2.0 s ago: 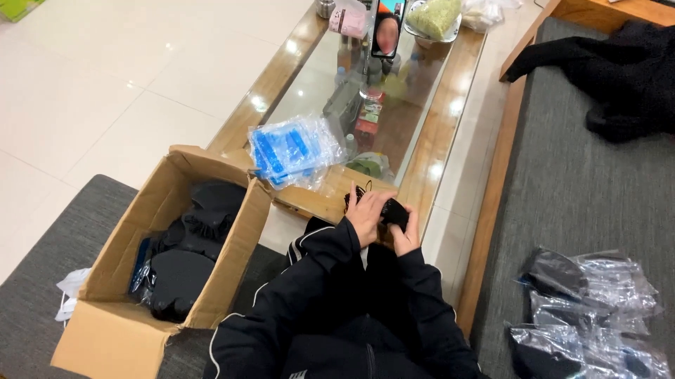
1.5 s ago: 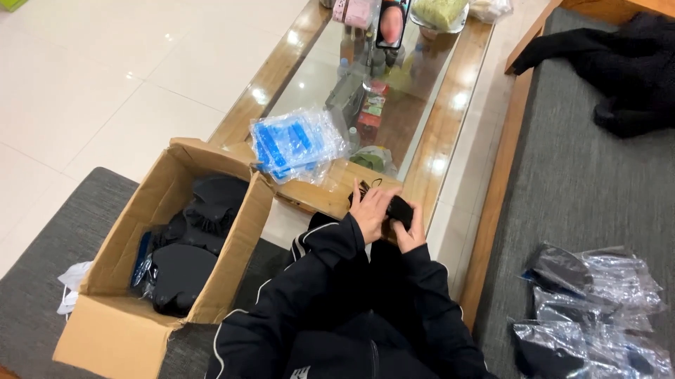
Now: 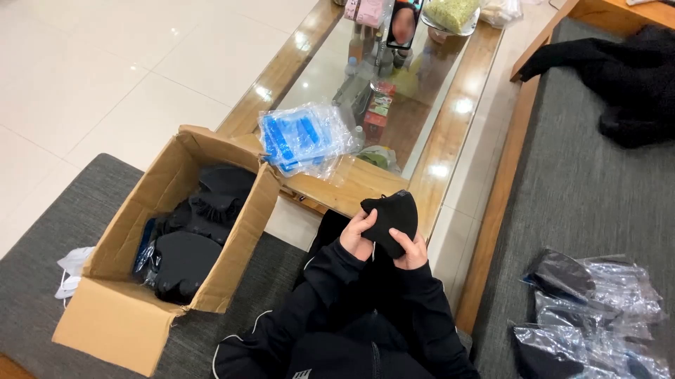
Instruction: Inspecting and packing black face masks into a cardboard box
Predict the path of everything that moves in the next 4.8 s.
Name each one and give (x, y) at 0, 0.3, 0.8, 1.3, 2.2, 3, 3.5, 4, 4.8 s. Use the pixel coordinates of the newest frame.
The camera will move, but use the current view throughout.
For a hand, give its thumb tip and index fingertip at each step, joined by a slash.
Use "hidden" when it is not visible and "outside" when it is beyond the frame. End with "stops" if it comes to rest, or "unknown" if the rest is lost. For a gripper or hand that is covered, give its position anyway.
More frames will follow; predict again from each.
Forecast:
stack of black face masks: (391, 220) (396, 216) (408, 218) (406, 214) (404, 213) (402, 213) (441, 220) (418, 218) (414, 220)
clear plastic bag with blue strip: hidden hidden hidden (307, 136) (311, 148) (307, 144) (373, 194) (367, 193) (395, 190)
left hand: (380, 208)/(382, 198) (387, 203)/(382, 191) (314, 174)/(308, 145) (312, 149)/(315, 141) (327, 170)/(318, 165) (294, 143)/(293, 139) (375, 228)/(376, 211) (385, 213)/(380, 211) (398, 218)/(395, 220)
right hand: (397, 227)/(404, 221) (402, 221)/(409, 218) (415, 217)/(422, 217) (407, 217)/(415, 217) (406, 218)/(414, 217) (402, 217)/(412, 218) (444, 225)/(453, 225) (418, 225)/(437, 215) (408, 222)/(420, 213)

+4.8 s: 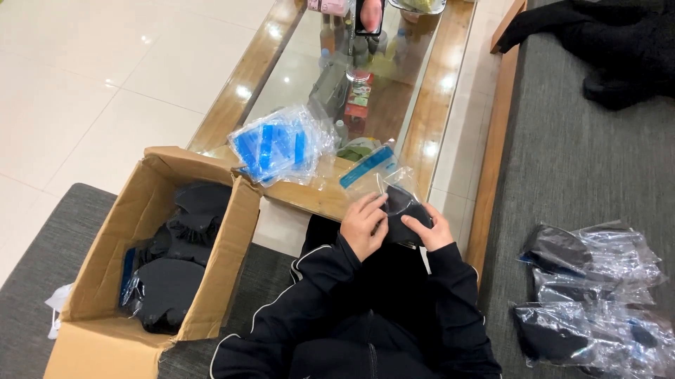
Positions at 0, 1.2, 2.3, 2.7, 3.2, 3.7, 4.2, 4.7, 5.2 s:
stack of black face masks: (405, 214) (397, 220) (372, 220) (409, 211) (427, 211) (522, 259) (552, 286) (568, 289) (582, 330)
clear plastic bag with blue strip: (381, 186) (386, 204) (373, 220) (406, 208) (428, 209) (535, 256) (566, 286) (580, 289) (590, 330)
left hand: (386, 217)/(383, 219) (397, 235)/(393, 218) (362, 212)/(365, 204) (368, 229)/(369, 209) (364, 239)/(370, 225) (357, 238)/(365, 226) (351, 237)/(359, 226) (350, 237)/(358, 226) (361, 244)/(368, 232)
right hand: (399, 217)/(410, 206) (424, 205)/(420, 205) (425, 220)/(457, 203) (405, 222)/(439, 195) (413, 220)/(438, 203) (516, 265)/(533, 268) (552, 295)/(573, 303) (563, 297)/(612, 322) (539, 266)/(599, 280)

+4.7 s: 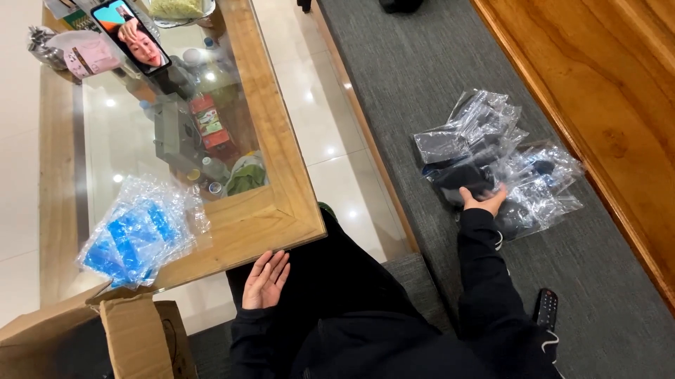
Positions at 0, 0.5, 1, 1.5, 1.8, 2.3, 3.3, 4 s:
stack of black face masks: (462, 179) (420, 231) stops
clear plastic bag with blue strip: (468, 174) (418, 231) stops
stack of black face masks: hidden hidden hidden (136, 374) outside outside outside (283, 219)
left hand: (268, 268)/(271, 252) (281, 268)/(282, 251) (123, 364)/(120, 327) (125, 378)/(90, 357) outside outside outside (277, 228)/(264, 206)
right hand: (462, 187)/(503, 182) (420, 186)/(460, 169) (341, 224)/(343, 198) (312, 232)/(308, 208) (303, 232)/(296, 210) (291, 232)/(283, 212) (286, 234)/(279, 213) (292, 223)/(289, 199)

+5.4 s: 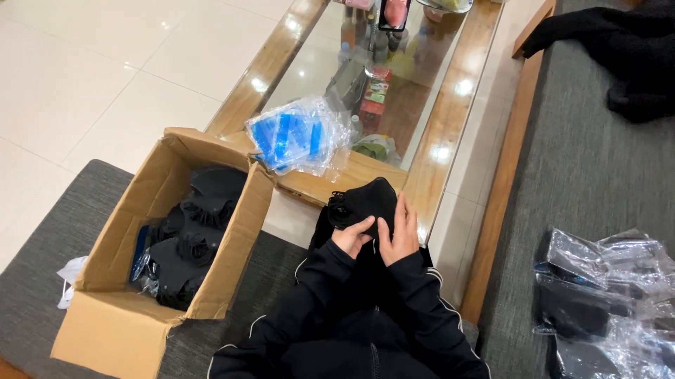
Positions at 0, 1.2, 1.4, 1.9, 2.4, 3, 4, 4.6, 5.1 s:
stack of black face masks: (365, 205) (348, 213) stops
black face mask: hidden (401, 193) (406, 195) (410, 198) (413, 196) (415, 197) (415, 197) (415, 197) hidden
black face mask: hidden hidden hidden hidden hidden hidden (355, 221) (414, 199) (413, 198)
left hand: (377, 219)/(356, 208) (362, 228)/(352, 212) stops
right hand: (381, 219)/(402, 192) (414, 204)/(415, 205) (421, 203)/(424, 204) (415, 215)/(432, 200) (405, 213)/(419, 200) (375, 215)/(379, 197) (372, 223)/(374, 218) (425, 209)/(430, 208) (423, 210)/(439, 199)

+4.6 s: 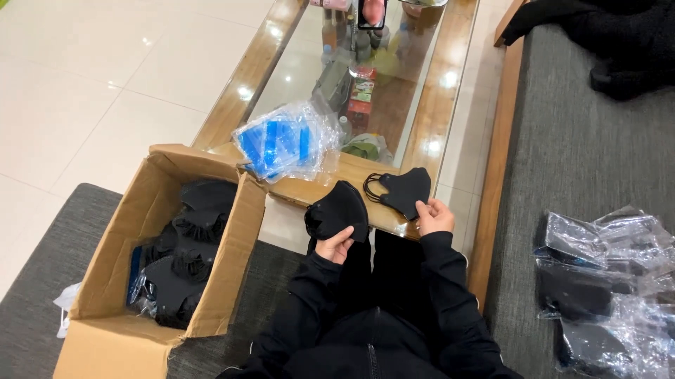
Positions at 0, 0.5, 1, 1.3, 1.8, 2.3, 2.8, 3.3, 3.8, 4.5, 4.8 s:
black face mask: hidden hidden hidden hidden hidden (350, 212) (394, 190) (408, 194) stops
left hand: (352, 227)/(343, 215) (354, 229)/(343, 216) (355, 229)/(344, 215) (360, 231)/(343, 216) (360, 231)/(343, 216) (363, 233)/(346, 215) (354, 231)/(344, 218) (356, 232)/(346, 217) (358, 234)/(346, 217) stops
right hand: (418, 202)/(423, 201) (416, 203)/(431, 191) (376, 211)/(373, 205) (369, 216)/(368, 201) (364, 225)/(365, 206) (362, 230)/(364, 224) (410, 203)/(415, 204) (421, 205)/(427, 204) (415, 208)/(420, 200) (359, 203)/(357, 192) (359, 220)/(359, 212)

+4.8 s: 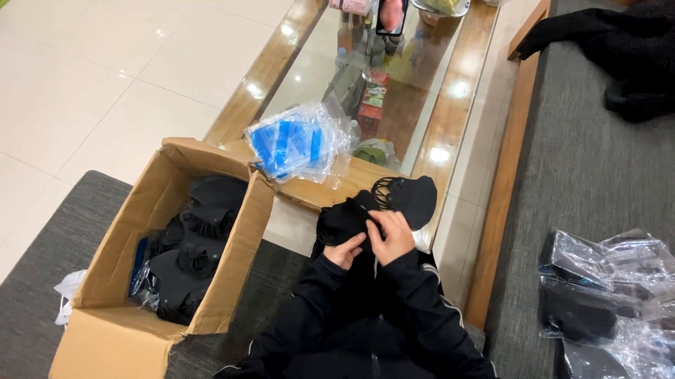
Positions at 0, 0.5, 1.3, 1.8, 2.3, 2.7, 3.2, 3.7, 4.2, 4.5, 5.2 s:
stack of black face masks: (344, 221) (346, 220) (347, 216) (351, 221) (354, 227) (354, 229) (357, 233) (360, 236) (356, 237) (354, 236) (349, 224)
black face mask: (353, 216) (359, 216) (411, 195) (408, 197) (411, 198) stops
black face mask: hidden hidden hidden hidden hidden hidden hidden hidden hidden (368, 231) (395, 211)
left hand: (368, 235)/(351, 218) (363, 236)/(351, 219) (361, 231)/(350, 214) (369, 237)/(355, 217) (365, 242)/(359, 222) (365, 247)/(357, 225) (371, 246)/(367, 228) (381, 249)/(362, 231) (378, 250)/(361, 231) (376, 247)/(362, 230) (368, 241)/(353, 224)
right hand: (366, 221)/(366, 213) (382, 222)/(387, 215) (419, 212)/(436, 205) (410, 212)/(425, 200) (414, 227)/(422, 213) (377, 246)/(388, 225) (375, 247)/(392, 222) (386, 233)/(397, 212) (383, 230)/(385, 211) (378, 230)/(381, 225) (406, 224)/(407, 217)

